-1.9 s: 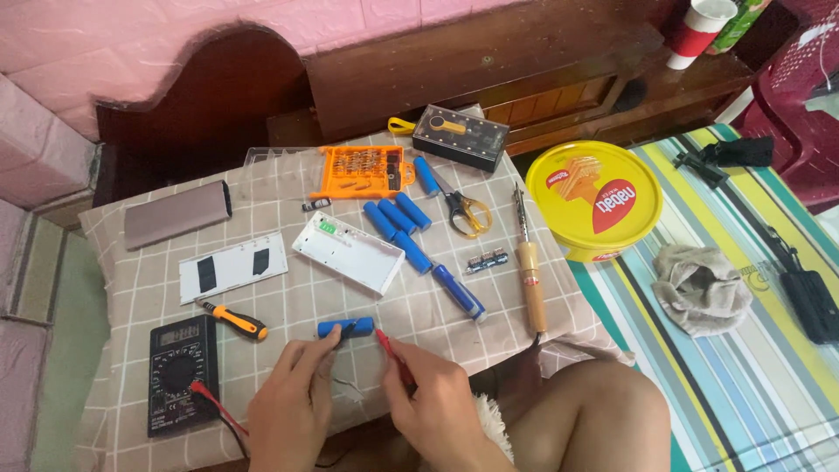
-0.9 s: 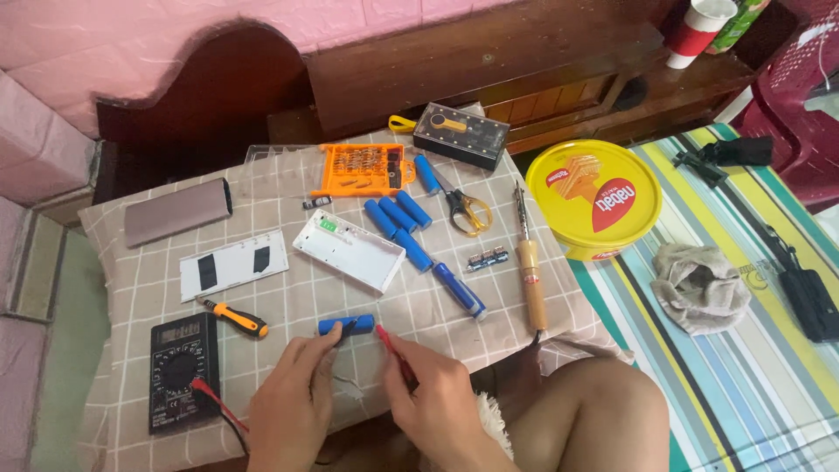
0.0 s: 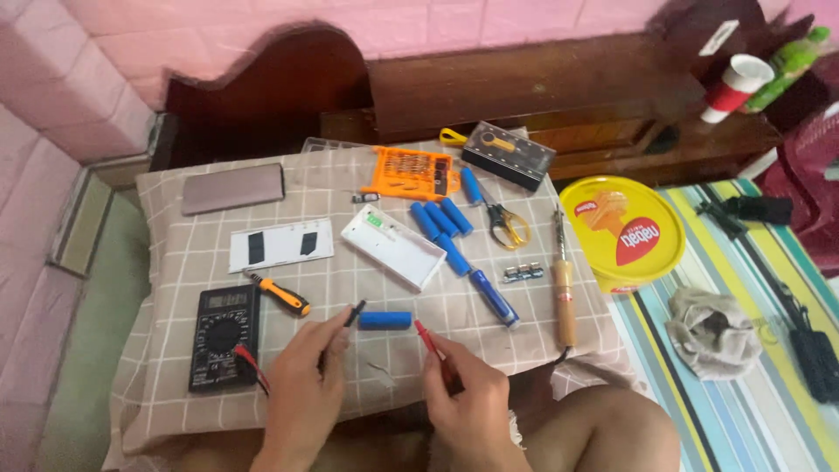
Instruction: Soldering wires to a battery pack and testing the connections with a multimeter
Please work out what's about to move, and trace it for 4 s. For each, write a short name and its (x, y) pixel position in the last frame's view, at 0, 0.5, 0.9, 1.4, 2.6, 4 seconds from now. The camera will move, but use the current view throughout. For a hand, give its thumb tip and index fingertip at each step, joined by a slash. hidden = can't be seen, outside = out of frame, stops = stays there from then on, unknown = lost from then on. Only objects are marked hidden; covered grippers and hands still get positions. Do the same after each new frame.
blue cylindrical battery cell: (385, 320) (396, 310) (407, 306) (366, 331) (370, 340) (369, 343)
red multimeter probe: (431, 346) (404, 317) (421, 313) (413, 331) (389, 376) (393, 371)
black multimeter probe: (350, 319) (348, 327) (355, 338) (333, 342) (341, 354) (347, 360)
left hand: (343, 341)/(351, 313) (343, 347)/(349, 321) (344, 360)/(357, 329) (366, 349)/(361, 329) (369, 356)/(363, 335) (365, 359)/(365, 326)
right hand: (429, 362)/(425, 340) (399, 328)/(403, 297) (402, 325)/(411, 295) (398, 350)/(398, 313) (388, 385)/(388, 368) (391, 381)/(390, 370)

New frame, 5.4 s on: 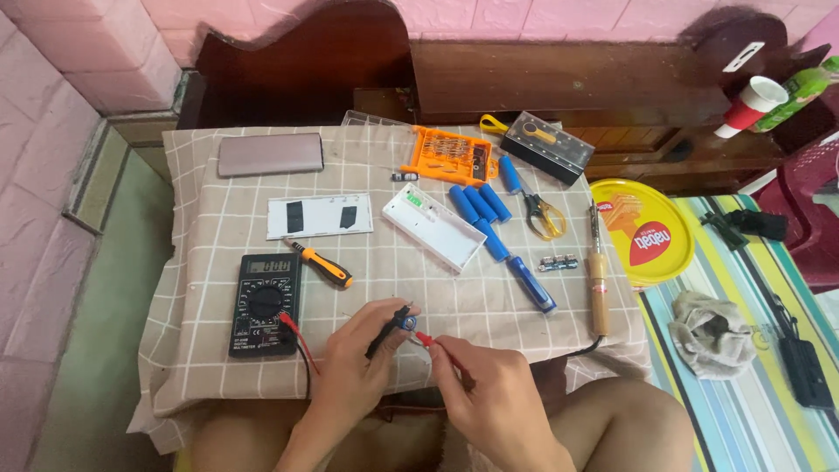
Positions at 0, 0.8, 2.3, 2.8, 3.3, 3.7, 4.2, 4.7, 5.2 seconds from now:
blue cylindrical battery cell: (405, 321) (400, 322) (390, 324) (381, 309) (395, 316) (394, 323) (388, 318) (380, 322) (376, 320)
red multimeter probe: (440, 351) (446, 355) (434, 354) (511, 382) (615, 421) (447, 354) (419, 354) (440, 356) (420, 356)
black multimeter probe: (384, 333) (375, 331) (367, 330) (349, 314) (367, 322) (368, 330) (360, 324) (355, 323) (346, 322)
left hand: (408, 334)/(414, 309) (404, 333)/(408, 311) (402, 337)/(405, 320) (384, 316)/(393, 302) (395, 322)/(406, 309) (398, 328)/(411, 317) (389, 324)/(404, 311) (393, 331)/(393, 311) (388, 332)/(385, 310)
right hand: (436, 361)/(433, 349) (439, 358)/(434, 348) (432, 363)/(425, 354) (671, 392)/(656, 392) (545, 387)/(521, 401) (436, 352)/(433, 349) (416, 358)/(413, 343) (430, 353)/(426, 347) (415, 357)/(417, 345)

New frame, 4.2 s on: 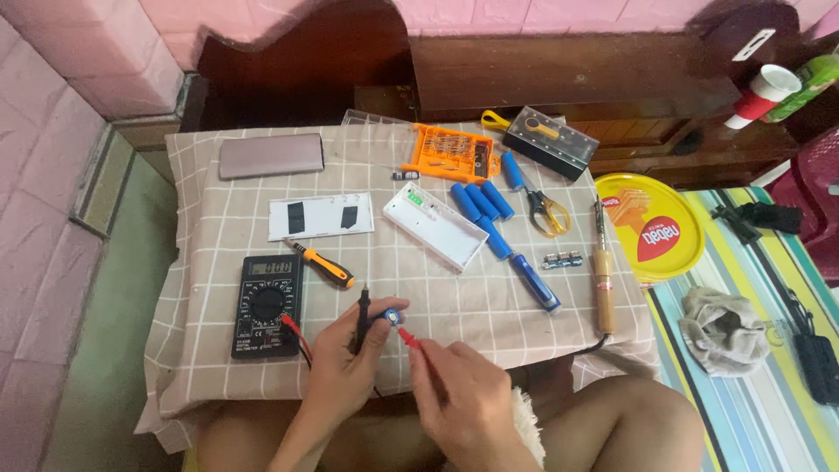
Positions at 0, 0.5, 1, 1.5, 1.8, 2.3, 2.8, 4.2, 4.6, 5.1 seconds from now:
blue cylindrical battery cell: (388, 317) (381, 322) (377, 319) (383, 320) (389, 327) (376, 322) (385, 332) (372, 329) (368, 325) (379, 326)
red multimeter probe: (419, 354) (441, 355) (420, 355) (440, 354) (433, 361) (434, 357) (442, 357) (439, 352) (420, 358) (453, 357)
black multimeter probe: (361, 324) (356, 323) (347, 322) (354, 324) (364, 333) (352, 321) (358, 333) (342, 328) (335, 327) (347, 331)
left hand: (389, 323)/(404, 310) (394, 330)/(393, 310) (389, 331)/(386, 309) (392, 329)/(398, 316) (400, 335)/(401, 319) (392, 331)/(390, 314) (398, 343)/(397, 325) (389, 345)/(386, 324) (385, 337)/(377, 317) (391, 340)/(387, 320)
right hand: (416, 357)/(413, 343) (430, 352)/(426, 346) (415, 356)/(417, 345) (429, 356)/(424, 348) (426, 362)/(423, 355) (426, 357)/(420, 349) (434, 360)/(432, 361) (432, 353)/(424, 355) (417, 363)/(417, 351) (444, 359)/(436, 352)

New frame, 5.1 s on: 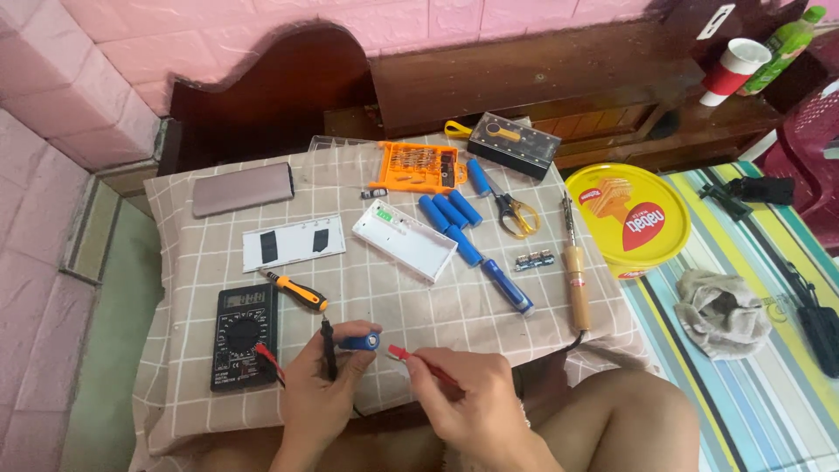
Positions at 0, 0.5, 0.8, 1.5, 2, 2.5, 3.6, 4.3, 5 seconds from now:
red multimeter probe: (425, 367) (403, 371) (402, 370) (403, 370) (412, 367) (401, 378) (403, 359) (411, 370) (402, 375)
black multimeter probe: (328, 350) (327, 350) (332, 352) (331, 356) (333, 348) (340, 345) (331, 352) (348, 360) (335, 356)
left hand: (372, 355)/(366, 336) (376, 354)/(366, 336) (374, 351)/(369, 326) (378, 352)/(368, 338) (380, 351)/(366, 344) (388, 349)/(378, 335) (376, 339)/(367, 323) (382, 354)/(377, 328) (376, 352)/(368, 332)
right hand: (415, 370)/(408, 364) (402, 373)/(400, 365) (402, 374)/(397, 360) (399, 371)/(397, 365) (404, 370)/(401, 358) (396, 382)/(391, 373) (402, 363)/(401, 347) (405, 374)/(404, 368) (396, 376)/(394, 367)

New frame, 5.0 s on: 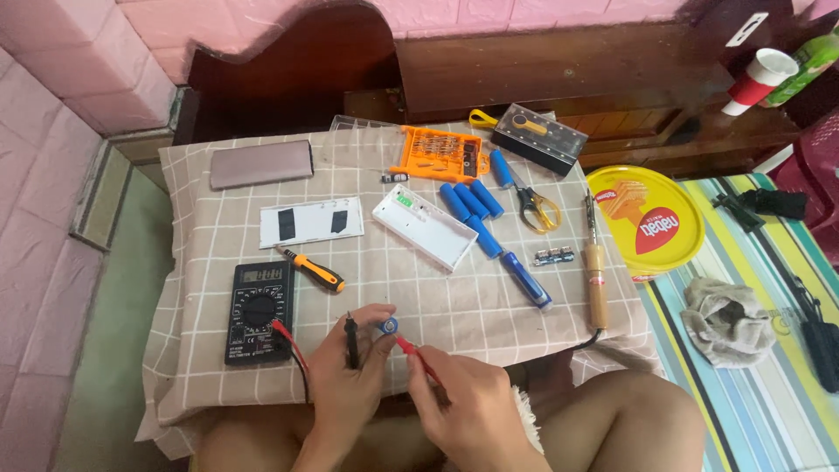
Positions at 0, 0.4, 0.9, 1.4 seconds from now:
red multimeter probe: (422, 364) (422, 360) (421, 367) (406, 355)

